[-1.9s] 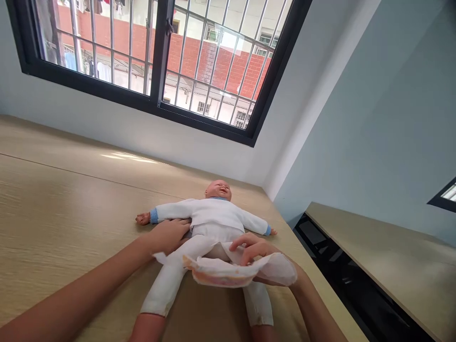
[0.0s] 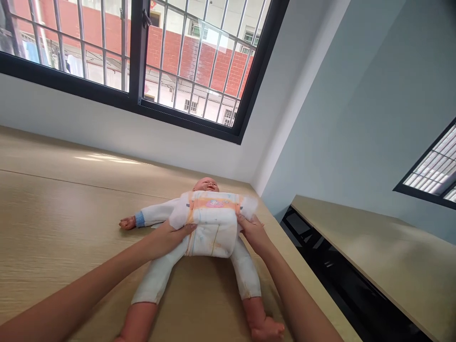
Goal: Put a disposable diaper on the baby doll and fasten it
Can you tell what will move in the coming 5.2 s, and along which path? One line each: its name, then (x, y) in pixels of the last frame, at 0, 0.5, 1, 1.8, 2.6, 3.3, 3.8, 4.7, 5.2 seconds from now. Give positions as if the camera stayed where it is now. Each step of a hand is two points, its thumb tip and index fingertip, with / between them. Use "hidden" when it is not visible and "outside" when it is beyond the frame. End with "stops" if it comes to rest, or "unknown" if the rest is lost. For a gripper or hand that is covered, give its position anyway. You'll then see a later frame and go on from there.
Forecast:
white printed disposable diaper: (212, 224) (210, 233) (208, 238) (203, 237) (190, 233) (177, 242) (182, 236) (190, 226) (192, 241)
left hand: (197, 223)/(202, 215) (184, 224)/(180, 215) (227, 230)/(224, 236) (231, 230)/(229, 233) (216, 240)/(219, 229) (209, 225)/(215, 225) unknown
right hand: (236, 212)/(231, 211) (230, 219)/(231, 221) (241, 216)/(238, 224) (228, 236)/(225, 235) (226, 243)/(226, 242) (228, 238)/(227, 241) unknown

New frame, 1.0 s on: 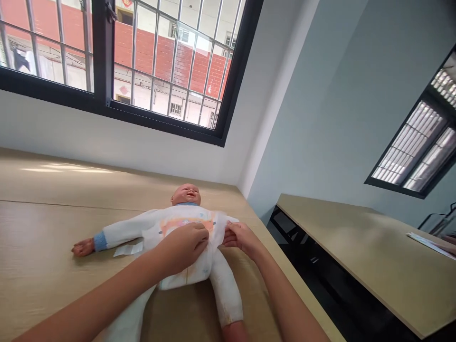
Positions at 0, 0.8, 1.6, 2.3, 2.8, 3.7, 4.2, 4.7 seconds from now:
baby doll in white onesie: (182, 221) (182, 221) (182, 221) (172, 225) stops
white printed disposable diaper: (187, 253) (181, 253) (165, 249) (150, 262) (156, 255) (165, 242) (165, 261) (169, 260)
left hand: (206, 242)/(204, 249) (211, 243)/(209, 245) (195, 255)/(199, 242) (183, 241)/(190, 240) unknown
right hand: (224, 224)/(221, 233) (210, 247)/(208, 246) (209, 255)/(209, 254) (210, 250)/(209, 253) unknown

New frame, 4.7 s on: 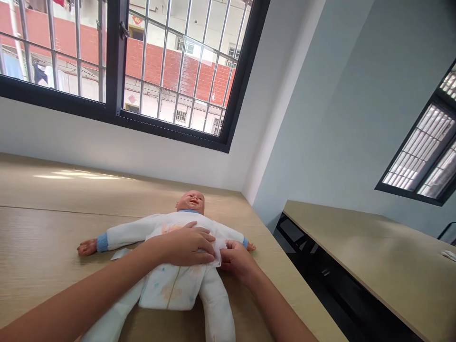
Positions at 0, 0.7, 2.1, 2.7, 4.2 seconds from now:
white printed disposable diaper: (175, 270) (173, 283) (168, 288) (167, 286) (170, 290)
right hand: (217, 253)/(218, 248) (230, 259)/(231, 247) (234, 259)/(238, 249) (232, 258)/(236, 247) (208, 253)/(203, 238)

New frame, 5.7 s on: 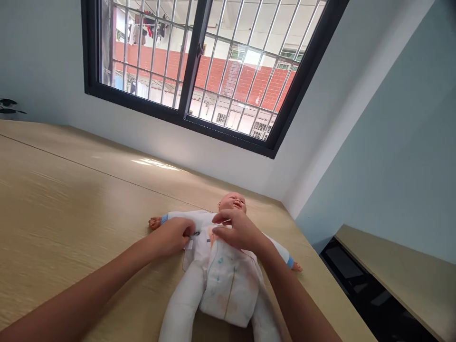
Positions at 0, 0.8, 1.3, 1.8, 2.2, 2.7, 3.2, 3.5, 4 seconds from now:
white printed disposable diaper: (228, 279) (226, 286) (228, 287) (226, 287) (229, 289) (230, 290) (231, 288) (234, 285) (231, 288)
left hand: (183, 238)/(187, 238) (191, 264)/(188, 263) (193, 246)/(189, 240) (186, 243)/(186, 240) (187, 243)/(183, 235) (192, 243)/(189, 233) (199, 236)/(192, 228) (210, 234)/(204, 228) (222, 234)/(213, 227)
right hand: (216, 233)/(213, 227) (197, 235)/(198, 235) (197, 249)/(195, 257) (198, 256)/(200, 264) (208, 255)/(211, 263) (206, 255)/(210, 264) (204, 254)/(207, 261) (220, 244)/(211, 246) (216, 255)/(210, 260)

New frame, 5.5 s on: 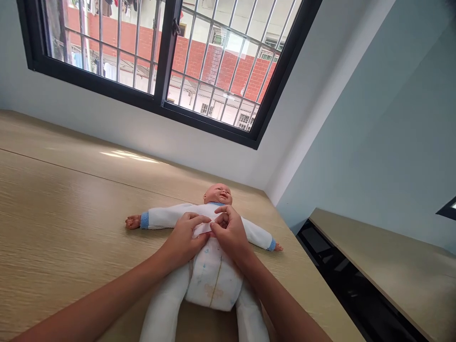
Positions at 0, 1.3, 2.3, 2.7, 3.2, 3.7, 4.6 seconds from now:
white printed disposable diaper: (214, 269) (214, 269) (216, 264) (217, 257) (220, 254) (219, 255) (215, 253)
left hand: (209, 232)/(214, 222) (206, 240)/(216, 235) (192, 251)/(208, 242) (197, 238)/(204, 244) (194, 241)/(196, 241) (209, 241)/(207, 232) (202, 262)/(206, 247)
right hand: (214, 225)/(216, 214) (227, 243)/(218, 242) (244, 272)/(244, 264) (240, 253)/(243, 258) (243, 248)/(246, 245) (241, 246)/(239, 238) (230, 254)/(232, 250)

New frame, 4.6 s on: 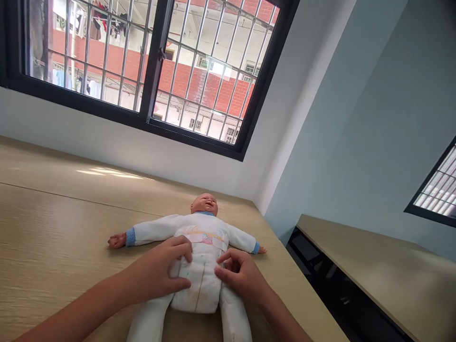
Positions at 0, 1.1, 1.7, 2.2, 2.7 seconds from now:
left hand: (184, 283)/(188, 266) (203, 243)/(190, 247) (197, 237)/(190, 246) (157, 238)/(154, 243) (164, 235)/(167, 238)
right hand: (215, 272)/(217, 267) (207, 244)/(222, 250) (216, 242)/(222, 252) (240, 247)/(244, 253) (227, 240)/(228, 234)

